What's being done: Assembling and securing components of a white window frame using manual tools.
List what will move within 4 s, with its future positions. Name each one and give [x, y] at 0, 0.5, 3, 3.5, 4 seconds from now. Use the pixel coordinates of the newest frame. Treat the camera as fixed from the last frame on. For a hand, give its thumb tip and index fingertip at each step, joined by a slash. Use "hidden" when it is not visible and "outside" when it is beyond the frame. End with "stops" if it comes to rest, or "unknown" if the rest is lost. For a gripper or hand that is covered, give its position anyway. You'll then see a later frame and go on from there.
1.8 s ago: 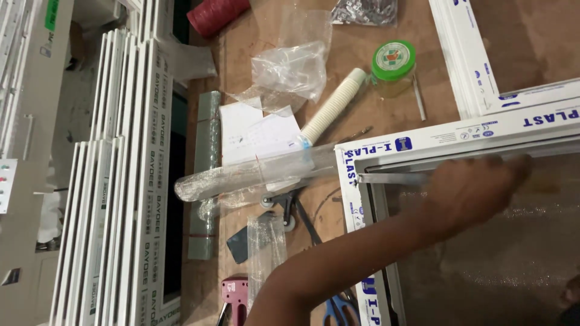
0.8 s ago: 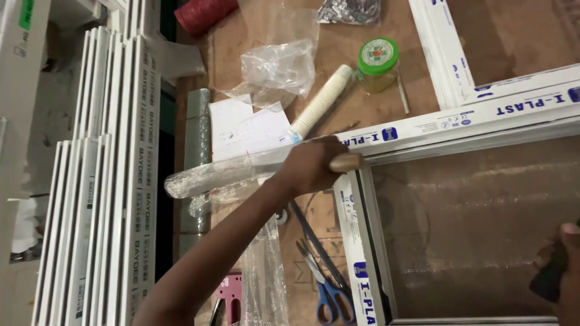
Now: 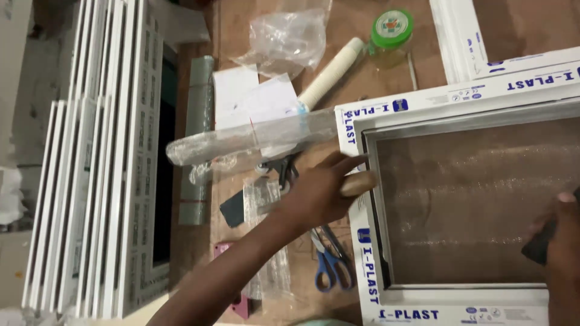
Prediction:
white I-PLAST window frame: [480, 204] [480, 204] [468, 207] [434, 226] hidden
wooden-handled chisel: [317, 196] [412, 259] hidden hidden hidden
red-tipped mallet with black grip: [555, 231] [567, 210] hidden hidden hidden
left hand: [358, 194]/[364, 160] [464, 260]/[428, 209] outside outside unknown
right hand: [562, 207]/[546, 218] [534, 232]/[574, 214] unknown

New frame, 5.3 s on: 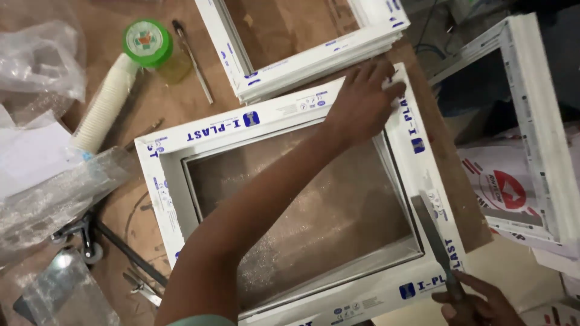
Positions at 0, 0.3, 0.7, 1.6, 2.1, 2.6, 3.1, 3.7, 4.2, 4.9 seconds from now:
wooden-handled chisel: [446, 267] [445, 261] [453, 253] [457, 239] [447, 228] [432, 207] [426, 206] [419, 185] [422, 188] [406, 158]
left hand: [393, 112]/[402, 86] [384, 86]/[383, 74] [384, 78]/[375, 77] [378, 78]/[370, 80] [377, 78]/[367, 80] [376, 82]/[370, 82] [371, 80]/[367, 82] [370, 78]/[367, 81] [371, 77]/[367, 80] [364, 76]/[363, 78]
right hand: [451, 309]/[462, 278] [447, 297]/[455, 261] [458, 276]/[461, 259] [465, 266]/[467, 252] [455, 256]/[457, 243] [438, 233]/[444, 222] [427, 229]/[434, 213] [420, 210]/[428, 195] [426, 216]/[431, 204] [406, 184]/[410, 167]

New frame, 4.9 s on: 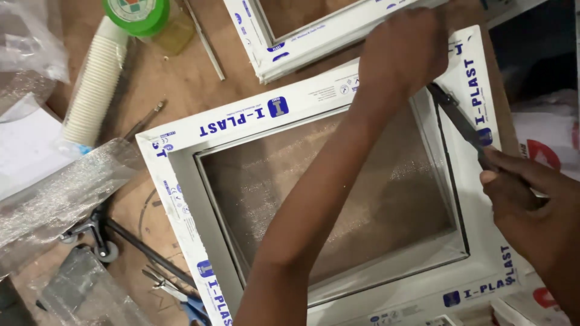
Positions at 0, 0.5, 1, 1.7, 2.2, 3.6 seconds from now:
white I-PLAST window frame: [328, 197] [328, 197] [328, 197] [328, 197] [334, 184] [353, 151]
wooden-handled chisel: [485, 152] [491, 158] [497, 174] [540, 191] [555, 185] [407, 266]
left hand: [437, 37]/[432, 39] [442, 52]/[462, 18] [450, 72]/[448, 71] [458, 78]/[465, 69] [472, 68]/[474, 58] [435, 279]/[442, 247]
right hand: [485, 187]/[487, 162] [510, 175]/[503, 155] [502, 203]/[506, 183] [537, 210]/[518, 218] [545, 215]/[544, 200] [426, 198]/[430, 178]

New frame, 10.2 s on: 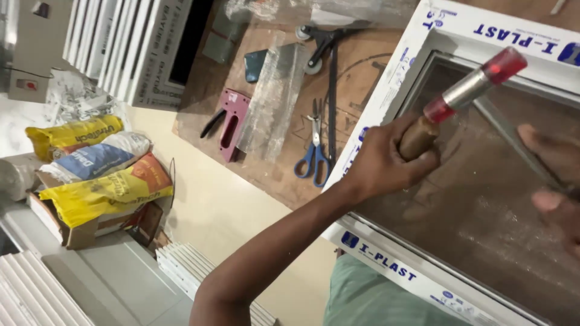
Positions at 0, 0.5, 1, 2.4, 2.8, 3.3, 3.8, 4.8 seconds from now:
wooden-handled chisel: [403, 154] [409, 163] [406, 160] [399, 132] [326, 209] [329, 207] [330, 208] [336, 207]
red-tipped mallet with black grip: hidden hidden [515, 140] [504, 230] [505, 238] [512, 239] [518, 239] [527, 245]
left hand: [436, 156]/[434, 140] [440, 169]/[434, 152] [438, 162]/[428, 138] [452, 105]/[424, 128] [376, 226]/[393, 237] [369, 240]/[368, 246] [370, 244]/[370, 252] [368, 232]/[370, 230]

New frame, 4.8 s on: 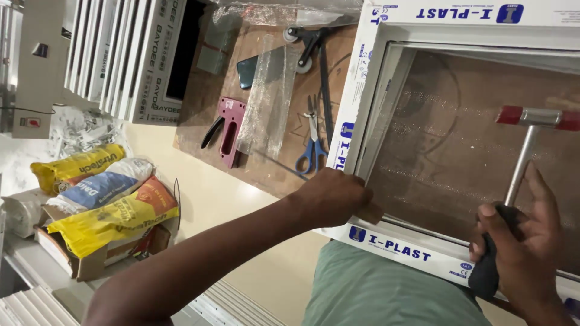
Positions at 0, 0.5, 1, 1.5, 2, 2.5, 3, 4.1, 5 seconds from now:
wooden-handled chisel: [322, 186] [326, 189] [332, 184] [252, 227] [425, 159] [473, 89] [470, 88] [473, 81] [465, 83]
red-tipped mallet with black grip: [514, 190] [524, 186] [531, 190] [531, 191] [557, 178] [560, 216] [551, 201] [548, 229] [502, 266]
left hand: [356, 205]/[359, 202] [368, 220]/[369, 225] [370, 216]/[380, 232] [296, 226]/[302, 223] [460, 191]/[506, 141] [518, 123]/[560, 91] [511, 129]/[542, 97] [527, 120]/[556, 81] [514, 124]/[542, 94]
right hand: [483, 212]/[529, 170] [490, 212]/[542, 169] [494, 212]/[550, 166] [493, 213]/[543, 165] [511, 202]/[569, 162] [527, 216]/[519, 231] [511, 201]/[549, 199] outside/[579, 248] [548, 238]/[512, 245]

